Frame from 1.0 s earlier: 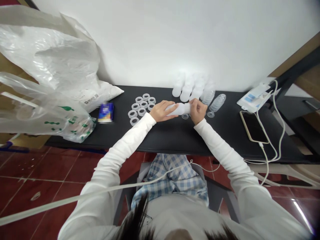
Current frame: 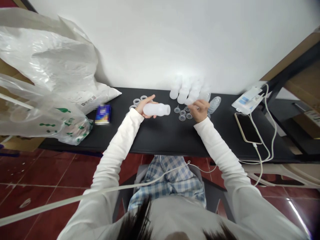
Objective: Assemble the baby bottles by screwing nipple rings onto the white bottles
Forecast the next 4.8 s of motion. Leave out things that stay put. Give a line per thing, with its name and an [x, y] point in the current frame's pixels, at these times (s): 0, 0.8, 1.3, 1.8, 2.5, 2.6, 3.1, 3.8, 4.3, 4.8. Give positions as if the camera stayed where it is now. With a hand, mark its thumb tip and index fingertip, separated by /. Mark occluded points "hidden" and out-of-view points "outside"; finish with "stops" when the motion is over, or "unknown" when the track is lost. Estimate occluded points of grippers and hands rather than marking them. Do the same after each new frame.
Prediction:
white baby bottle: [156, 109] [167, 91] [167, 89] stops
clear dome cap: [195, 107] [194, 107] [193, 106] [187, 108] [172, 110] [170, 111] [172, 111] [220, 98] stops
white screw ring: [190, 105] [188, 106] [187, 106] [180, 108] [167, 110] [166, 111] [161, 114] [167, 112] [168, 107] [168, 111]
clear silicone nipple: hidden hidden hidden hidden hidden hidden [161, 114] [167, 112] [173, 108] [171, 111]
left hand: [156, 92]/[162, 107] [169, 99]/[163, 92] [171, 99]/[171, 98] [180, 106]/[175, 112] [172, 104]/[167, 108] [172, 105]/[168, 109] [165, 105]/[161, 111] [164, 102]/[163, 111] [169, 100]/[166, 108] [168, 103]/[165, 111]
right hand: [187, 104]/[187, 107] [191, 103]/[190, 102] [191, 102]/[188, 102] [182, 103]/[184, 107] [174, 115]/[169, 116] [174, 117]/[169, 119] [173, 122]/[171, 123] [215, 93]/[218, 94] [179, 108]/[179, 102] [170, 113]/[170, 115]

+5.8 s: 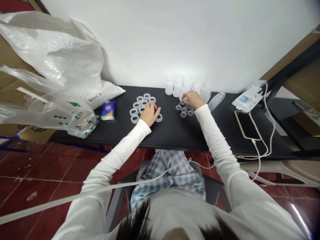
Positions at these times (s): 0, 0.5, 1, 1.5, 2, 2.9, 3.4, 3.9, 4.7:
white screw ring: [158, 118] [156, 114] [153, 110] stops
white screw ring: [142, 111] [142, 111] [142, 111] [142, 111] [142, 110] [169, 101] [171, 103] [170, 102] [174, 103]
clear silicone nipple: hidden hidden hidden hidden [183, 113] [174, 103] [172, 104] [171, 103] [174, 104]
left hand: [159, 109]/[156, 109] [155, 107]/[158, 108] [164, 105]/[167, 103] [164, 106]/[166, 104] [155, 115]/[155, 110] [166, 99]/[166, 100] [170, 100]/[170, 100] [167, 99]/[168, 100] [171, 99]/[173, 101]
right hand: [183, 100]/[182, 99] [178, 96]/[176, 96] [171, 110]/[171, 111] [170, 112]/[171, 112] [180, 117]/[181, 115] [174, 104]/[172, 99] [172, 103]/[172, 103] [174, 103]/[173, 103] [174, 101]/[177, 99]

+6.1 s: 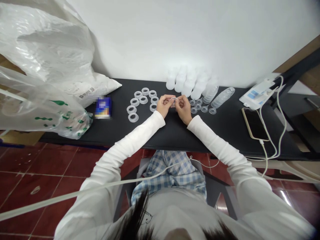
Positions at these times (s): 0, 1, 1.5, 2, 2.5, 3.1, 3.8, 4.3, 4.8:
left hand: [176, 98]/[174, 97] [178, 99]/[171, 103] stops

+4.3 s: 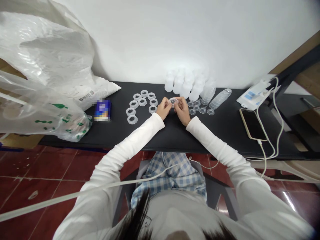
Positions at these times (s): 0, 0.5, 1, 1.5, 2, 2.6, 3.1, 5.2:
white baby bottle: [169, 83] [169, 83] [169, 83] [169, 83] [168, 81] [166, 95] [165, 97] hidden
white screw ring: [173, 101] [174, 101] [172, 102] [181, 98] [188, 96] [179, 96] [179, 98] [177, 101]
clear silicone nipple: [173, 103] [173, 103] [172, 102] [183, 99] [191, 98] [184, 97] [184, 99] [182, 101]
left hand: [174, 100]/[169, 106] [175, 100]/[169, 105] [175, 102]/[169, 99] [163, 102]/[164, 97] [171, 86]/[164, 81] [166, 101]/[167, 91] [165, 97]/[160, 92] unknown
right hand: [174, 101]/[174, 100] [174, 102]/[175, 99] [173, 102]/[174, 97] [178, 99]/[184, 98] [189, 93]/[191, 94] [183, 98]/[181, 97] [185, 100]/[181, 100] [182, 102]/[178, 101]

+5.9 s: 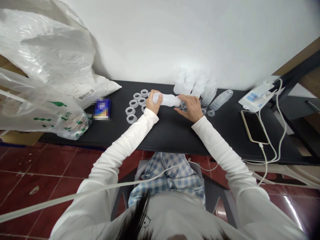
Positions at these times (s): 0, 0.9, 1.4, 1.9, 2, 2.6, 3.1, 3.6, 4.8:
white baby bottle: hidden [171, 103] [167, 99] [164, 97] [164, 97] [170, 103] [173, 102] [160, 91] [141, 80]
white screw ring: hidden [185, 102] [181, 98] [177, 96] [177, 96] [182, 103] [188, 101] [172, 92] [139, 70]
clear silicone nipple: hidden [189, 102] [186, 98] [182, 95] [182, 95] [187, 104] [193, 101] [177, 92] [137, 65]
clear dome cap: [212, 85] [212, 85] [212, 85] [211, 88] [206, 94] [190, 104] [193, 101] [179, 92] [137, 64]
right hand: [175, 107]/[177, 96] [186, 106]/[181, 97] [207, 88]/[209, 81] [206, 87]/[210, 82] [203, 90]/[203, 87] [183, 106]/[188, 100] [197, 96]/[191, 98] [194, 95]/[191, 92] [179, 107]/[177, 107]

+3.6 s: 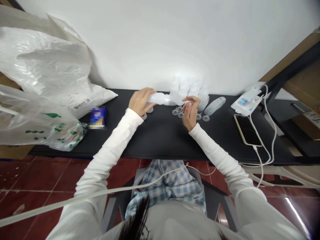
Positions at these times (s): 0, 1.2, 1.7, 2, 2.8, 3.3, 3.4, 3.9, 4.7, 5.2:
white baby bottle: [155, 99] [137, 89] stops
white screw ring: [166, 99] [134, 80] stops
clear silicone nipple: [171, 100] [133, 75] stops
clear dome cap: [173, 100] [132, 75] stops
white screw ring: hidden hidden [140, 98] [156, 96] [172, 109] stops
left hand: [157, 103]/[154, 93] [144, 103]/[143, 99] [143, 100]/[143, 98] [155, 95]/[154, 94] [172, 108]/[173, 105] [174, 110]/[171, 107] [174, 109]/[170, 106] [173, 110]/[168, 111] stops
right hand: [188, 102]/[185, 99] [174, 113]/[173, 113] [175, 111]/[173, 111] [172, 109]/[170, 108] [175, 107]/[175, 107] [173, 108]/[173, 106] [173, 108]/[173, 107] stops

